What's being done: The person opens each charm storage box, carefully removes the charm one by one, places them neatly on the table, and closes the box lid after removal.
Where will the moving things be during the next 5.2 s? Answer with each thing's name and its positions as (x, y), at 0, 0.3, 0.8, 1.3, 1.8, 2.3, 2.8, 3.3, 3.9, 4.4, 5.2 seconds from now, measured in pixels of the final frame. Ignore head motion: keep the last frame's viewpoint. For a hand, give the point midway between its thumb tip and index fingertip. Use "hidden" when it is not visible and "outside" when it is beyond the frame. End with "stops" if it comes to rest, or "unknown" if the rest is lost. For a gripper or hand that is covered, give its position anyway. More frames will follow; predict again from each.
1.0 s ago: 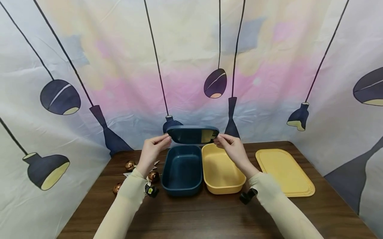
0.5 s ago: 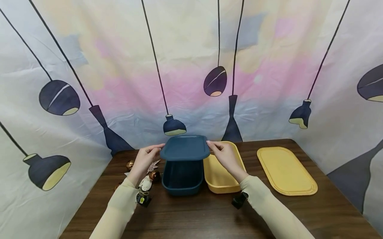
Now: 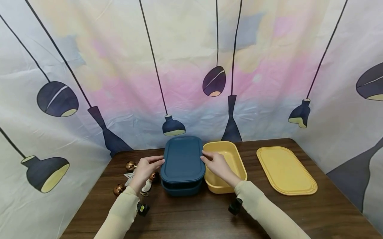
dark blue box lid: (183, 159) (183, 162) (183, 164) (182, 165) (183, 165) (180, 166) (175, 168) stops
dark blue storage box: (183, 171) (183, 171) (183, 171) (183, 171) (182, 171) (180, 171) (175, 174) stops
left hand: (159, 159) (160, 164) (160, 166) (159, 168) (160, 168) (158, 168) (152, 170) (152, 170) (154, 169) (158, 176) (158, 176)
right hand: (196, 154) (195, 158) (194, 161) (194, 163) (193, 164) (191, 165) (186, 167) (186, 168) (185, 169) (184, 175) unknown

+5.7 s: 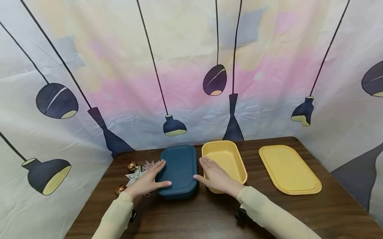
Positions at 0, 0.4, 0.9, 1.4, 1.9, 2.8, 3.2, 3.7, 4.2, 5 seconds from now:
yellow box lid: (290, 169) (290, 169) (290, 169) (290, 169) (290, 169) (289, 170) (289, 170) (289, 170) (289, 171) (289, 159)
left hand: (163, 172) (178, 162) (198, 150) (219, 140) (242, 135) (270, 160) (271, 168) (269, 169) (269, 169) (260, 155)
right hand: (193, 168) (218, 155) (250, 145) (276, 141) (290, 142) (302, 156) (299, 160) (297, 160) (297, 160) (305, 152)

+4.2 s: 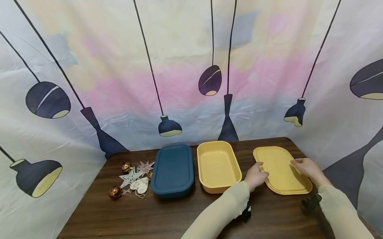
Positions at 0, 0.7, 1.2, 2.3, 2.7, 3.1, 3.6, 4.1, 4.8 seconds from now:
yellow box lid: (282, 170) (282, 158) (280, 146) (264, 135) (260, 131) (252, 127) (238, 126) (228, 136) (222, 150)
left hand: (263, 168) (254, 155) (251, 144) (232, 132) (226, 130) (218, 128) (207, 127) (202, 130) (197, 142)
right hand: (290, 160) (297, 152) unknown

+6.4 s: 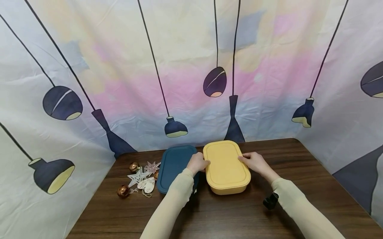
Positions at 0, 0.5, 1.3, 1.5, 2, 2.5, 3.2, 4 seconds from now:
left hand: (204, 164) (208, 163) (219, 167) (222, 171) (223, 172) unknown
right hand: (235, 157) (239, 156) (236, 149) (234, 149) stops

